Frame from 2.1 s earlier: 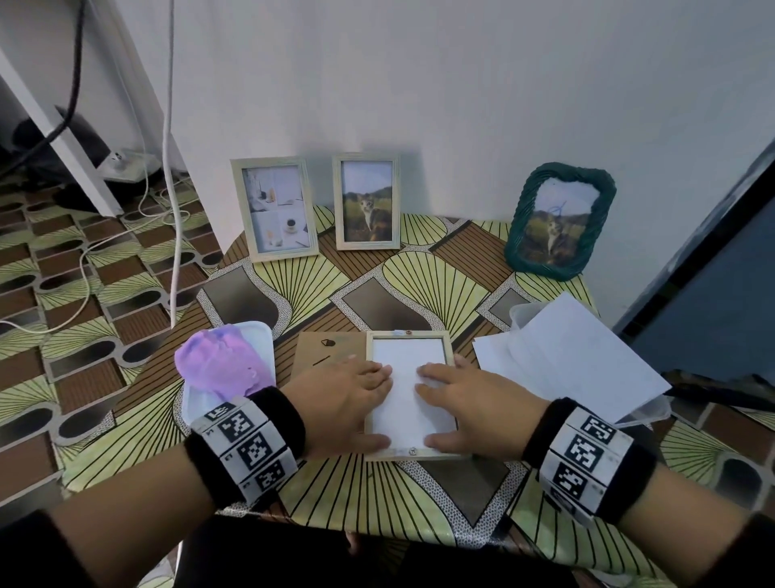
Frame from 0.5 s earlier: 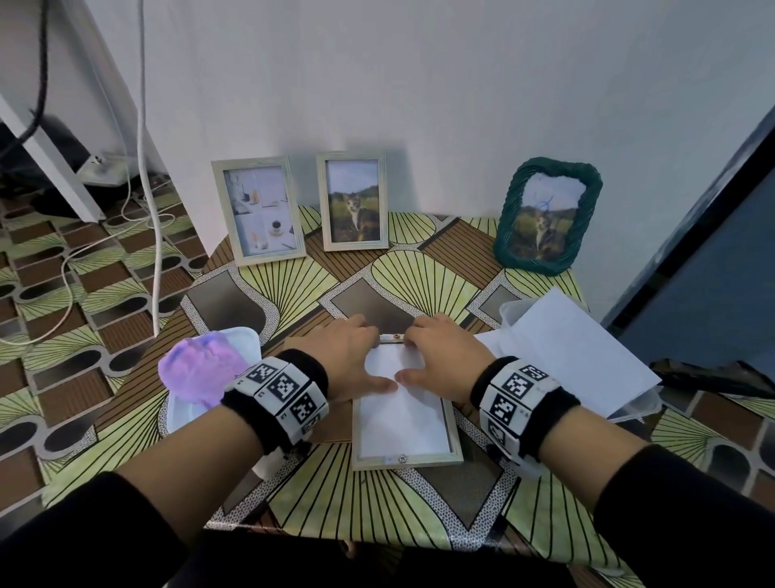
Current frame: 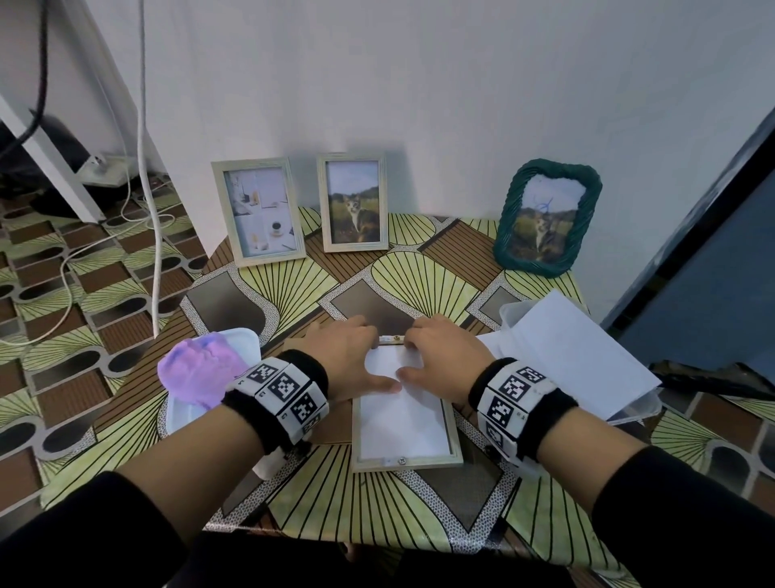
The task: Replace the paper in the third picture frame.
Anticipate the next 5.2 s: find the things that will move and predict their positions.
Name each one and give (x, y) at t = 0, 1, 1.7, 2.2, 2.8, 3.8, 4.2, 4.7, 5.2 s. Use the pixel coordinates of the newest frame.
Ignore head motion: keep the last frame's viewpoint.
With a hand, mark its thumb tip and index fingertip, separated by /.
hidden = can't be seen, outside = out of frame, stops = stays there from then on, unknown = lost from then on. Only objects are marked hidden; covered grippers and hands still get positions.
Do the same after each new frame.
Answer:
white paper sheet: (402, 402) (402, 402) (402, 402) (401, 404) (400, 398) (451, 364) (510, 386) (518, 393) (514, 405)
left hand: (404, 383)/(374, 350) (405, 392)/(371, 357) (404, 404)/(372, 355) (404, 409)/(375, 359) (372, 371)/(359, 354) (429, 314)/(428, 293) (468, 352)/(458, 324) (490, 359)/(474, 361) (529, 344)/(497, 295)
right hand: (396, 368)/(409, 351) (391, 375)/(404, 353) (388, 371)/(406, 350) (382, 378)/(402, 354) (389, 376)/(395, 338) (524, 414)/(523, 363) (563, 386)/(548, 355) (546, 401)/(531, 366) (605, 337)/(600, 317)

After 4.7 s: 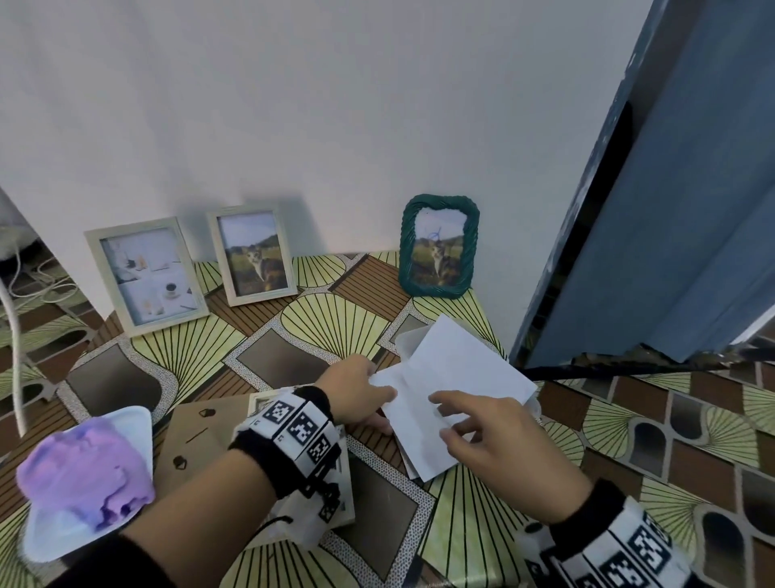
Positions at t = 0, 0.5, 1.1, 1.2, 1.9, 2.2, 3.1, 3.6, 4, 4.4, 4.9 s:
light wooden picture frame: (303, 458) (303, 458) (303, 458) (303, 458) (303, 458) (303, 458) (303, 458) (303, 458) (303, 458) (271, 468) (273, 466)
white paper sheet: (426, 419) (378, 392) stops
white paper sheet: (466, 371) (466, 371) (459, 382) (460, 379) (471, 295) (413, 326) (293, 457) (285, 464) (282, 464) stops
left hand: (394, 391)/(382, 396) (419, 372)/(390, 328) (427, 394)/(402, 336) (425, 395)/(403, 337) (401, 345)/(377, 305) (292, 342)/(303, 308) (252, 513)/(245, 421) (251, 513)/(244, 422) (223, 529)/(229, 442) (234, 475)/(242, 427) (309, 483)/(324, 420)
right hand: (440, 425)/(424, 393) (484, 353)/(481, 335) (485, 355)/(486, 353) (488, 348)/(485, 340) (520, 279)/(515, 288) (458, 327)/(465, 293) (323, 452)/(321, 403) (313, 466)/(319, 433) (311, 473)/(307, 422) (303, 479)/(312, 425) (333, 447)/(336, 436)

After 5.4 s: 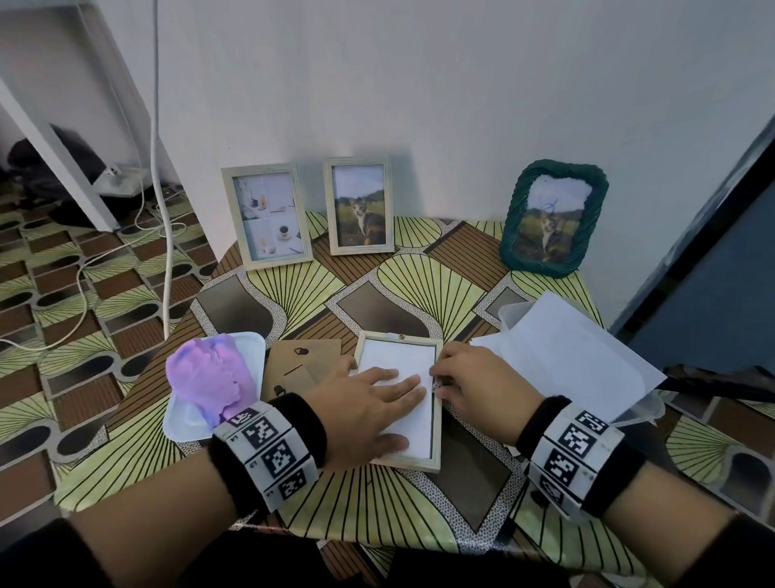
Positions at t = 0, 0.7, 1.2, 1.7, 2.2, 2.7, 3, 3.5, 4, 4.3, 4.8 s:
white paper sheet: (395, 398) (391, 401) (387, 418) stops
brown frame backing board: (299, 383) (299, 383) (300, 402) (298, 423) (301, 407) (308, 406) (305, 382) (375, 413) (383, 401) (385, 396) (389, 397)
left hand: (410, 438)/(427, 384) (406, 410)/(418, 370) (325, 464)/(325, 383) (318, 487)/(329, 422) (333, 427)/(336, 411) (319, 389)/(333, 358) (314, 357)/(321, 344) (388, 399)/(397, 372) (404, 413)/(412, 378) (414, 397)/(413, 378) (412, 385)/(406, 372)
right hand: (433, 382)/(427, 376) (446, 382)/(445, 388) (443, 369)/(438, 378) (447, 397)/(428, 365) (447, 400)/(449, 393) (446, 395)/(447, 393) (450, 397)/(458, 397) (450, 396)/(464, 397) (449, 395)/(463, 395) (445, 395)/(458, 393) (449, 396)/(463, 398)

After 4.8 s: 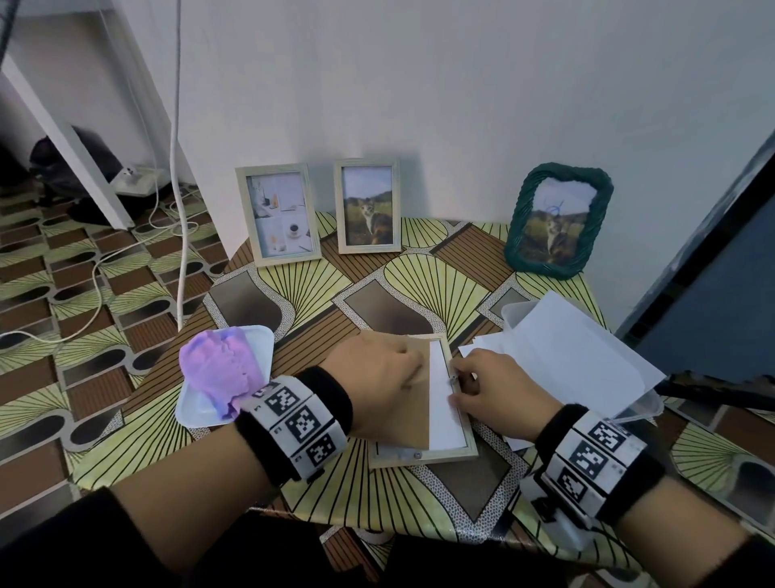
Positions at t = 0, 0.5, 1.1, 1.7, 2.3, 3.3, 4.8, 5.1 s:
light wooden picture frame: (417, 398) (417, 398) (417, 398) (417, 398) (417, 398) (412, 395) (381, 404) (384, 402)
brown frame backing board: (392, 389) (408, 393) (411, 392) (416, 397) (413, 397) (412, 395) (381, 404) (384, 402)
left hand: (415, 378)/(410, 366) (440, 372)/(425, 363) (391, 417)/(401, 355) (408, 411)/(421, 357) (368, 395)/(380, 359) (373, 406)/(376, 370) (340, 434)/(340, 374) (338, 423)/(326, 409)
right hand: (451, 390)/(465, 392) (452, 390)/(464, 392) (450, 391)/(463, 391) (452, 381)/(462, 389) (439, 361)/(440, 356) (428, 412)/(452, 395) (432, 401)/(446, 403) (444, 386)/(464, 395)

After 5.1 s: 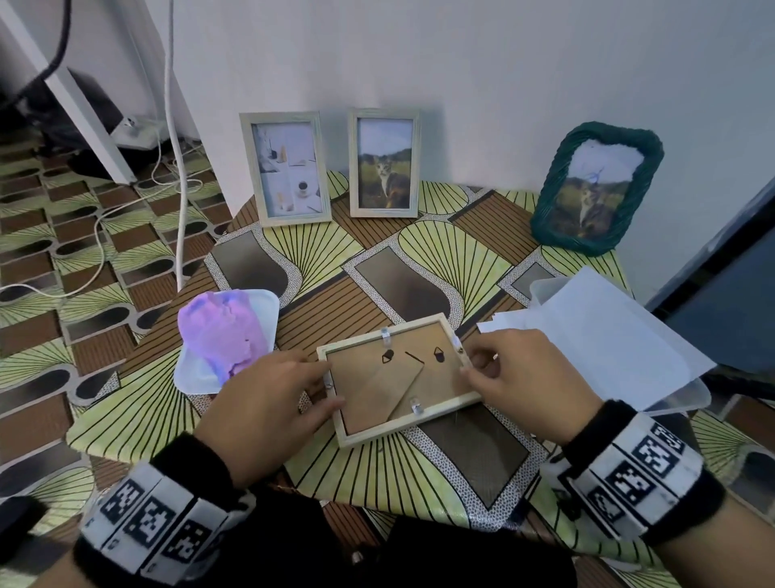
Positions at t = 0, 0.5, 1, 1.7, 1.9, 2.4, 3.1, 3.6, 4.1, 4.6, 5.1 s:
light wooden picture frame: (397, 378) (405, 366) (399, 361) (401, 355) (400, 356) (400, 357) (400, 357) (401, 357) (401, 355) (404, 339) (406, 317)
brown frame backing board: (397, 378) (405, 365) (399, 359) (401, 354) (400, 354) (400, 355) (400, 355) (401, 356) (400, 354) (404, 335) hidden
left hand: (347, 397)/(334, 382) (357, 398)/(345, 339) (352, 394)/(328, 366) (352, 385)/(330, 359) (349, 382)/(326, 360) (350, 380)/(357, 331) (351, 378)/(360, 318) (353, 380)/(359, 319) (370, 407)/(380, 332) (370, 372)/(403, 336) (377, 303)/(404, 299)
right hand: (463, 365)/(484, 375) (453, 361)/(485, 365) (446, 357)/(460, 347) (445, 352)/(476, 360) (445, 354)/(476, 362) (444, 354)/(455, 341) (453, 358)/(456, 346) (453, 356)/(438, 353) (458, 360)/(475, 377) (473, 317)/(451, 335) (503, 257)/(466, 263)

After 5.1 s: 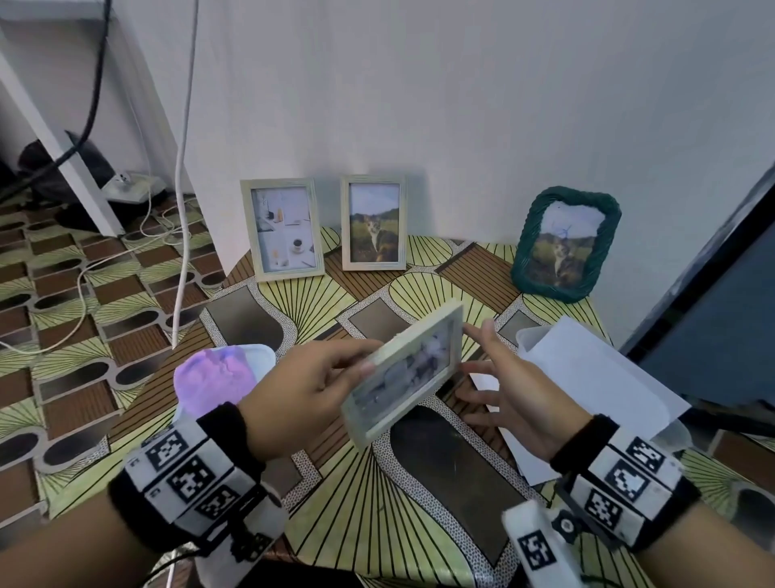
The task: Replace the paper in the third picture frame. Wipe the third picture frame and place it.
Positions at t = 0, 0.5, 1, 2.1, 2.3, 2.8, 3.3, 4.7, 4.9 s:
light wooden picture frame: (403, 372) (378, 413) (370, 424) (373, 420) (373, 420) (373, 415) (384, 396) (379, 382) (380, 382)
purple-pink cloth: (214, 378) (214, 378) (218, 389) (376, 398) (376, 420) (374, 413) (378, 394) stops
left hand: (376, 361)/(402, 356) (326, 433)/(347, 401) (268, 425)/(242, 364) (361, 427)/(383, 408) (388, 484)/(396, 409) (333, 475)/(340, 376) (363, 449)/(343, 349) (364, 435)/(340, 345) (362, 438)/(340, 346)
right hand: (490, 313)/(456, 318) (424, 354)/(414, 356) (408, 414)/(409, 375) (449, 388)/(441, 374) (436, 402)/(428, 381) (399, 432)/(392, 383) (369, 395)/(369, 353) (409, 415)/(349, 400) (418, 419)/(367, 417)

